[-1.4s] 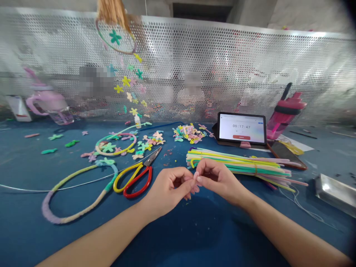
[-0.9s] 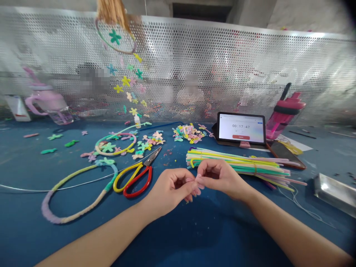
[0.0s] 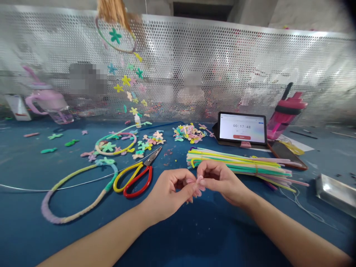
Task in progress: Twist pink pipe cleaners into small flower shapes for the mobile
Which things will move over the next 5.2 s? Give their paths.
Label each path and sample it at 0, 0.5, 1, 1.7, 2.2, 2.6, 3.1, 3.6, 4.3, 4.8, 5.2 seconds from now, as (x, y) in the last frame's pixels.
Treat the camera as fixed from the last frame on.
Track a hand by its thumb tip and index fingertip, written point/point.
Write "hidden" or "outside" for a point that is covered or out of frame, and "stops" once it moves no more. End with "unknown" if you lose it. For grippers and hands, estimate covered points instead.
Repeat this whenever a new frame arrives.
pink pipe cleaner flower: (200, 185) (197, 183) (198, 188) (197, 189) (198, 189) (201, 186) (201, 189) (199, 181) (195, 173) (192, 178) (192, 180)
left hand: (201, 185)/(196, 193) (197, 183)/(195, 191) (198, 188)/(198, 196) (199, 188)/(196, 197) (202, 184)/(196, 195) (202, 184)/(198, 191) (203, 188)/(197, 196) (202, 183)/(203, 186) (194, 170)/(196, 177) (196, 173)/(192, 183) (195, 175)/(191, 183)
right hand: (199, 183)/(202, 180) (197, 180)/(201, 181) (197, 181)/(201, 182) (199, 184)/(203, 183) (198, 180)/(203, 184) (202, 169)/(199, 179) (203, 184)/(199, 185) (205, 165)/(200, 177) (200, 168)/(204, 179) (196, 174)/(200, 184) (195, 175)/(200, 186)

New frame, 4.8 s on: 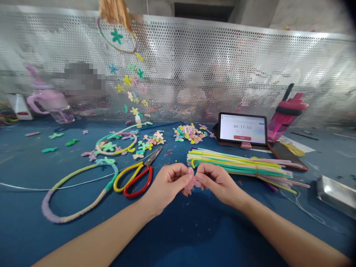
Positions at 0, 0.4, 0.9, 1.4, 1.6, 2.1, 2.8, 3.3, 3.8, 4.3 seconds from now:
pink pipe cleaner flower: (192, 179) (192, 180) (193, 180) (191, 175) (191, 174) (193, 169) (195, 175) (196, 174) (194, 183) (195, 184)

